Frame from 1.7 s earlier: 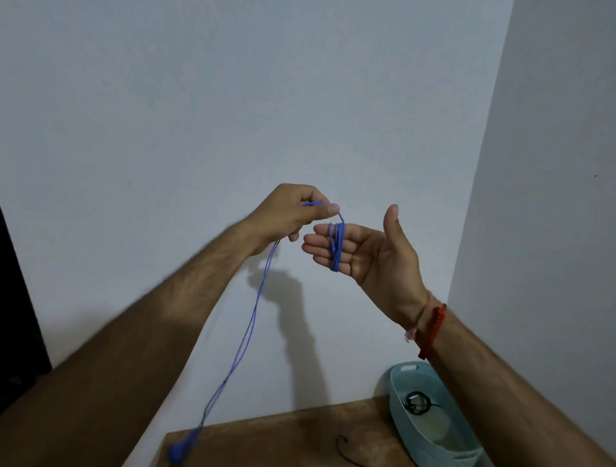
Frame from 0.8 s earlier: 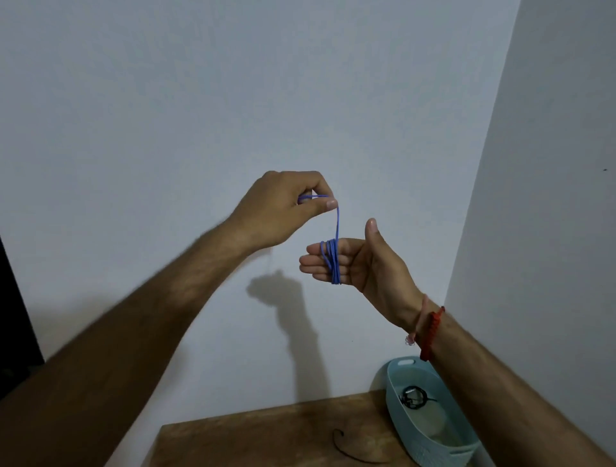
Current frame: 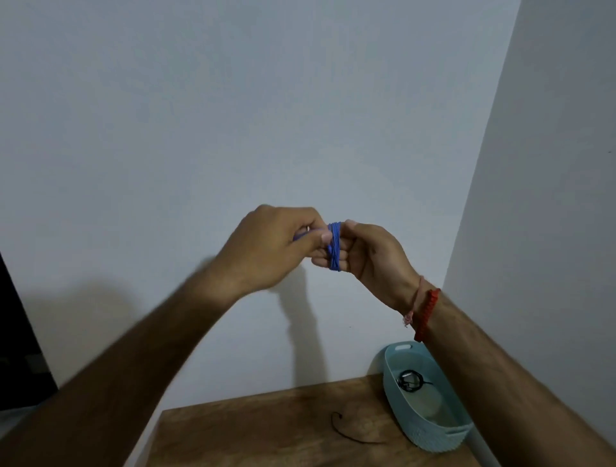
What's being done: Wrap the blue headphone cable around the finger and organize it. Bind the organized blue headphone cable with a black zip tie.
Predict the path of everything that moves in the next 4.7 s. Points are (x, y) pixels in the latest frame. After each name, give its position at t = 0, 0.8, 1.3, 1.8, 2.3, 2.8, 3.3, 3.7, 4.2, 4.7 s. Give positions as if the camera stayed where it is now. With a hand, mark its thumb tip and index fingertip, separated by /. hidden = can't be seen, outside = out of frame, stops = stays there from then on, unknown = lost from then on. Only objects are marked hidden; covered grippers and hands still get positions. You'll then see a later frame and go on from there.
blue wired earphones: (334, 246) (339, 263) (351, 258) (345, 270) (367, 325) (387, 345) (393, 306) (377, 277) (373, 282) (380, 270)
black zip tie: (346, 436) (346, 436) (346, 436) (346, 436) (346, 436) (356, 435) (342, 321) (357, 271) (351, 251) (379, 256)
left hand: (327, 231)/(322, 239) (323, 246)/(333, 251) (342, 259)/(353, 263) (339, 257)/(342, 266) (361, 321)/(363, 311) (356, 438)/(355, 430) (338, 332)/(345, 332) (350, 272)/(352, 267) (343, 253)/(345, 250) (369, 262)/(367, 254)
right hand: (344, 223)/(312, 238) (325, 237)/(334, 253) (339, 255)/(354, 265) (348, 256)/(350, 251) (366, 310)/(366, 313) (390, 331)/(389, 334) (398, 294)/(396, 295) (380, 260)/(377, 261) (377, 265)/(375, 264) (388, 256)/(385, 250)

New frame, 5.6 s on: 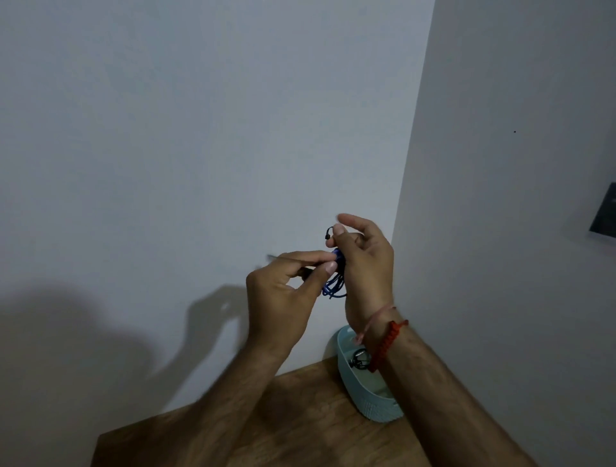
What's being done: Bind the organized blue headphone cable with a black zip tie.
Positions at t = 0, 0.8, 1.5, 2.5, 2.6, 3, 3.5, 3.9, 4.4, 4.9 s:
blue wired earphones: (333, 275) (319, 275) (334, 266) (327, 257) (322, 258) (310, 268) (297, 258) (296, 259) (313, 249) (312, 255)
black zip tie: (322, 265) (305, 253) (340, 224) (327, 225) (303, 214) (300, 209) (283, 220) (279, 219) (279, 234) (280, 247)
left hand: (324, 261)/(328, 250) (302, 221)/(305, 207) (332, 225)/(336, 218) (326, 207)/(331, 205) (316, 208)/(322, 204) (311, 204)/(319, 201) (290, 195)/(293, 184) (271, 208)/(273, 192) (278, 219)/(287, 210) (296, 230)/(306, 215)
right hand: (338, 229)/(330, 223) (337, 219)/(327, 220) (345, 205)/(340, 202) (335, 211)/(327, 205) (329, 212)/(324, 204) (333, 202)/(321, 207) (316, 233)/(311, 212) (309, 246)/(303, 220) (321, 237)/(328, 205) (321, 234)/(310, 207)

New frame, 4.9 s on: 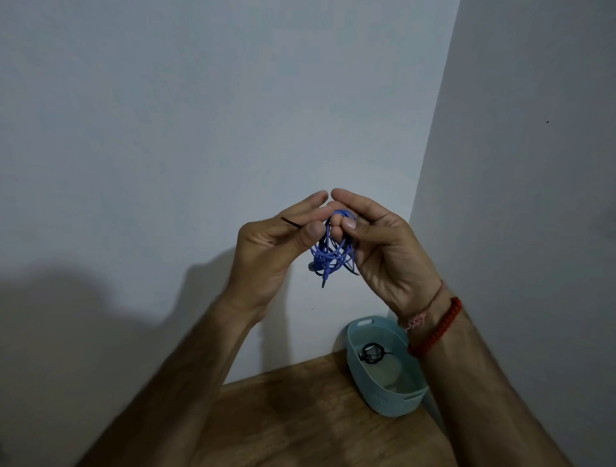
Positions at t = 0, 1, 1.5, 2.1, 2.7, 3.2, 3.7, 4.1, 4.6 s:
blue wired earphones: (333, 246) (324, 246) (342, 261) (338, 277) (338, 284) (322, 295) (323, 285) (313, 227) (324, 228)
black zip tie: (313, 235) (316, 248) (349, 250) (361, 269) (350, 275) (336, 272) (334, 277) (325, 226) (345, 208)
left hand: (318, 220)/(327, 205) (320, 230)/(326, 211) (339, 251)/(334, 235) (332, 255)/(337, 237) (327, 262)/(331, 242) (313, 271)/(317, 248) (313, 255)/(318, 235) (306, 196)/(302, 197) (327, 196)/(326, 188)
right hand: (344, 225)/(332, 196) (356, 226)/(343, 233) (340, 254)/(325, 256) (361, 225)/(351, 231) (379, 213)/(363, 225) (357, 229)/(355, 225) (340, 239)/(332, 237) (338, 203)/(329, 199) (346, 188)/(339, 184)

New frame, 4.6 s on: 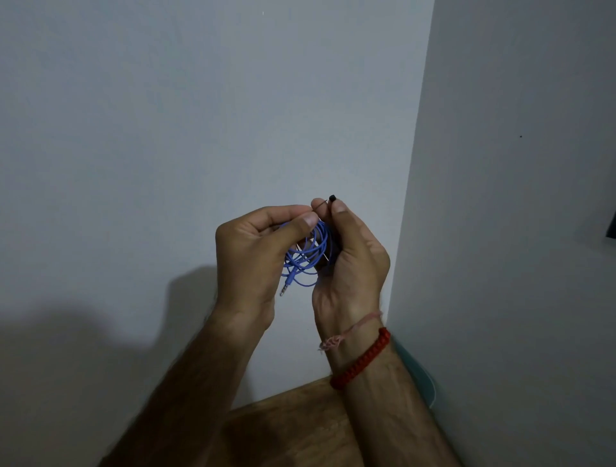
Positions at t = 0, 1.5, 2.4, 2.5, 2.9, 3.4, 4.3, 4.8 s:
blue wired earphones: (307, 251) (328, 246) (323, 243) (323, 241) (320, 243) (334, 243) (331, 267) (314, 264)
black zip tie: (327, 231) (346, 211) (336, 202) (335, 200) (330, 214) (310, 182) (319, 199) (324, 203)
left hand: (309, 220)/(307, 213) (329, 210)/(329, 202) (327, 206)/(324, 196) (328, 202)/(323, 192) (329, 195)/(334, 189) (310, 158)/(309, 162) (321, 176)/(317, 177) (328, 178)/(328, 184)
right hand: (327, 211)/(320, 207) (343, 202)/(338, 196) (335, 201)/(329, 195) (336, 202)/(325, 197) (335, 214)/(335, 202) (330, 233)/(323, 214) (319, 192)/(308, 207) (330, 189)/(313, 189)

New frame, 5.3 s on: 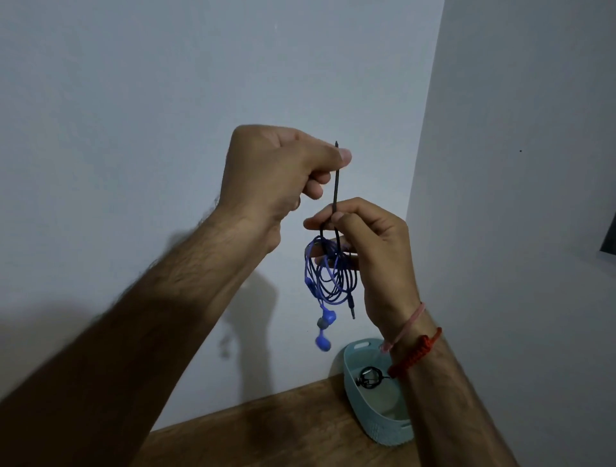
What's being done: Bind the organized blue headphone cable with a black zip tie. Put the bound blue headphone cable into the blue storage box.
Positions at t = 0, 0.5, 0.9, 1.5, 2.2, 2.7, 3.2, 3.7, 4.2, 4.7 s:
blue wired earphones: (330, 272) (333, 264) (337, 264) (324, 268) (323, 268) (321, 241) (324, 253) (310, 274) (335, 303) (380, 304)
black zip tie: (335, 200) (335, 151) (335, 144) (340, 227) (336, 258) (350, 233) (351, 243) (359, 265) (364, 324) (400, 320)
left hand: (344, 150)/(335, 160) (335, 66)/(324, 80) (331, 49)/(322, 69) (316, 266)/(317, 252) (317, 266)/(324, 249) (309, 243)/(308, 230) (308, 250)/(326, 254) (302, 264)/(310, 270) (336, 294)/(337, 282) (370, 301)/(373, 293)
right hand: (338, 219)/(319, 225) (336, 235)/(319, 238) (328, 229)/(311, 232) (336, 247)/(331, 238) (333, 254)/(331, 262) (334, 228)/(320, 234) (336, 242)/(330, 250) (338, 254)/(342, 261) (364, 298)/(345, 303) (392, 303)/(385, 306)

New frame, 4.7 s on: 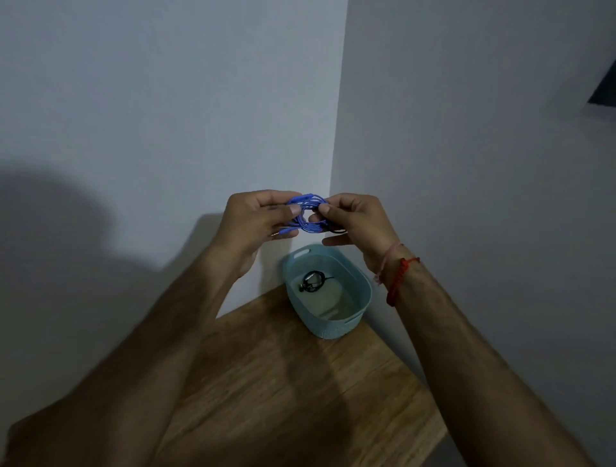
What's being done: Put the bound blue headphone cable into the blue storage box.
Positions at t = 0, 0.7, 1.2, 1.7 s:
blue wired earphones: (308, 214) (334, 279) (332, 294) (330, 308)
black zip tie: (334, 229) (346, 288) (348, 300) (349, 311)
left hand: (297, 211)/(299, 200) (324, 281)/(325, 276) unknown
right hand: (324, 209)/(317, 213) (336, 285)/(342, 279) unknown

